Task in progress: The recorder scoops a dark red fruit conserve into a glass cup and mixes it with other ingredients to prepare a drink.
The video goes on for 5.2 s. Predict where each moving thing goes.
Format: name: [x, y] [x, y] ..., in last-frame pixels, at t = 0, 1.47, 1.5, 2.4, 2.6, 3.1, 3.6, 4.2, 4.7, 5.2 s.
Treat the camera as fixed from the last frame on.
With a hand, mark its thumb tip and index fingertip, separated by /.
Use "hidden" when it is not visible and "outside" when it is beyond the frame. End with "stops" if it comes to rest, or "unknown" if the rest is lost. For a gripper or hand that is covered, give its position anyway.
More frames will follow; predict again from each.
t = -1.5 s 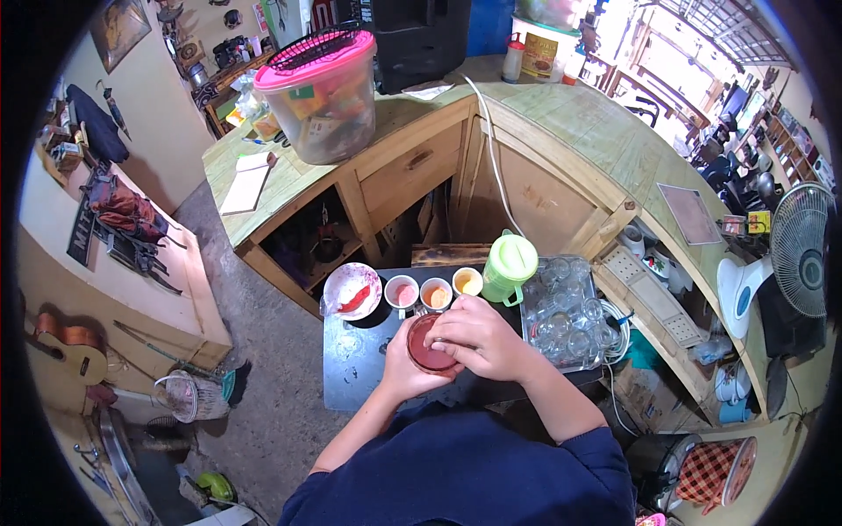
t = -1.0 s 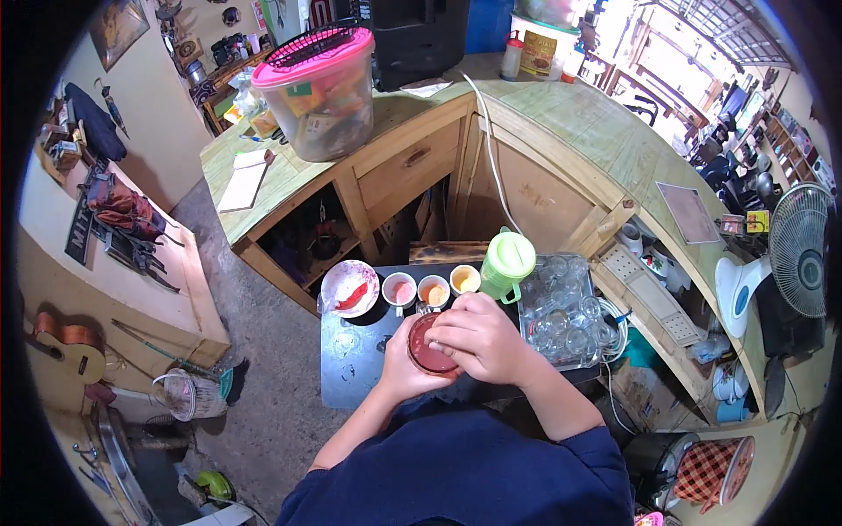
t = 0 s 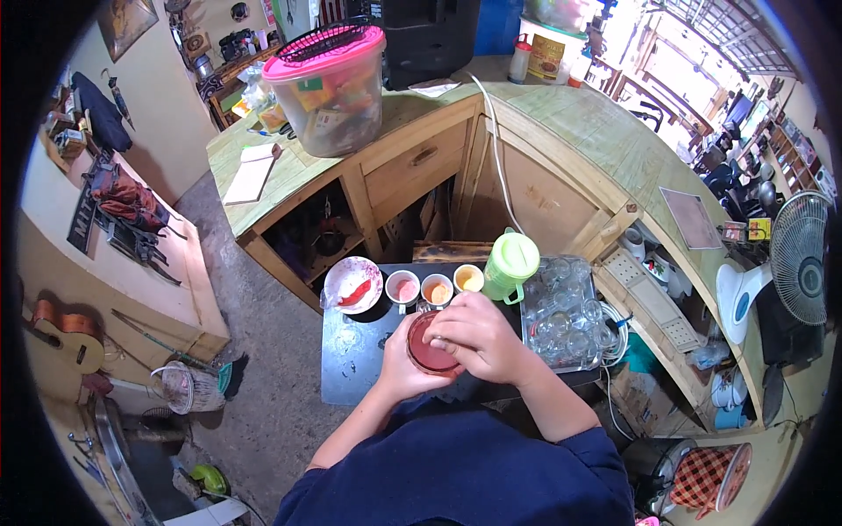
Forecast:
metal spoon: [432, 342] [430, 344] [428, 345] [432, 348] [440, 342] [440, 334] [435, 343] [439, 336] [441, 338] [445, 330]
right hand: [437, 346]/[432, 339] [435, 344]/[431, 336] [434, 346]/[429, 338] [435, 353]/[433, 344] [437, 346]/[436, 338] [441, 343]/[440, 336] [437, 350]/[436, 343] [441, 343]/[440, 336] [441, 341]/[439, 332] [447, 333]/[447, 324]

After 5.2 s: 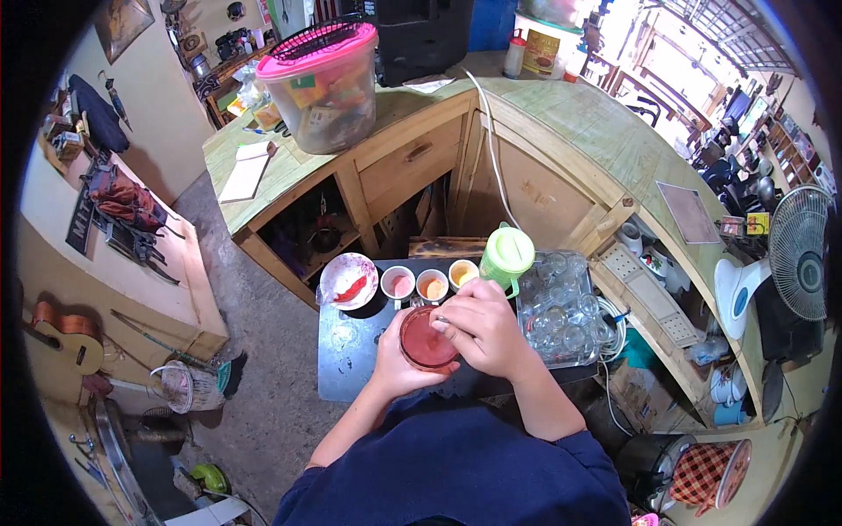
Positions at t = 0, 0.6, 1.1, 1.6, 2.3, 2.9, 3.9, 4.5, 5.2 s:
right hand: [439, 328]/[439, 318] [435, 329]/[436, 321] [435, 334]/[434, 325] [435, 335]/[436, 331] [441, 333]/[441, 326] [442, 334]/[443, 327] [440, 345]/[437, 338] [439, 338]/[438, 332] [439, 334]/[440, 326]

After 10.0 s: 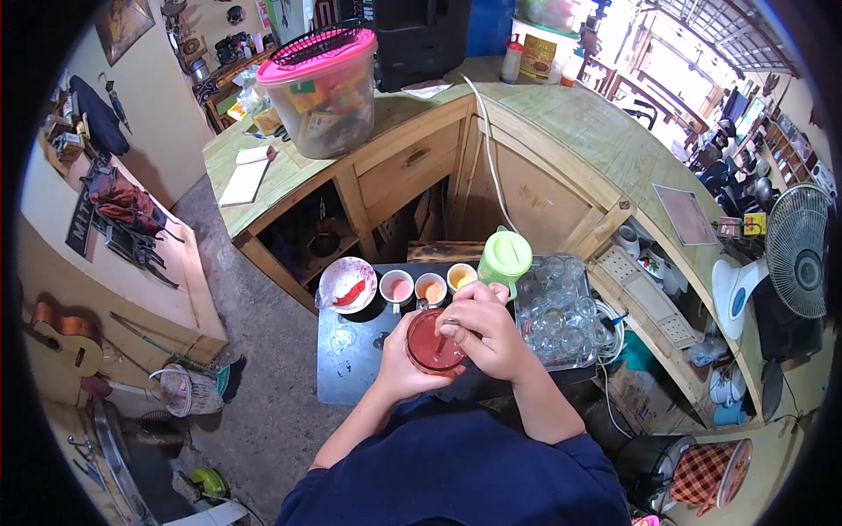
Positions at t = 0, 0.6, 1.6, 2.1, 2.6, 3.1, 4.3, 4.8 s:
glass mug of red drink: [435, 341] [434, 339] [432, 342] [431, 340] [435, 340] [433, 338] [449, 339] [462, 333]
metal spoon: [443, 335] [446, 327] [441, 326] [442, 321] [443, 326] [441, 329] [460, 326] [474, 318]
left hand: [462, 374]/[436, 314] [461, 371]/[433, 313] [459, 375]/[431, 316] [458, 371]/[430, 315] [460, 371]/[434, 315] [460, 371]/[432, 313] [475, 372]/[448, 314] [489, 364]/[459, 309]
right hand: [443, 332]/[442, 329] [443, 333]/[439, 330] [439, 324]/[439, 319] [441, 326]/[440, 323] [439, 331]/[437, 328] [438, 331]/[438, 326] [457, 329]/[452, 324] [474, 319]/[471, 312]

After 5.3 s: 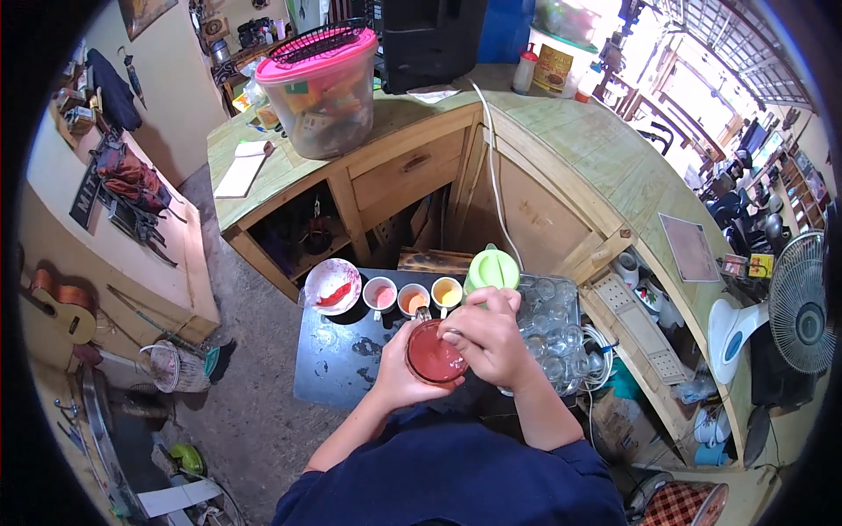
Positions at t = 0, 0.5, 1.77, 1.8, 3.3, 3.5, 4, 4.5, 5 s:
metal spoon: [449, 337] [427, 342] [434, 343] [434, 346] [451, 354] [446, 355] [449, 345] [454, 341] [451, 349]
left hand: [461, 384]/[434, 325] [442, 386]/[420, 326] [446, 392]/[426, 330] [447, 392]/[427, 330] [460, 395]/[444, 333] [459, 394]/[443, 332] unknown
right hand: [446, 339]/[444, 335] [422, 344]/[422, 341] [432, 348]/[430, 340] [434, 347]/[433, 338] [448, 359]/[447, 352] [445, 355]/[444, 348] [450, 344]/[448, 338] [450, 345]/[449, 337] [446, 347]/[445, 345]

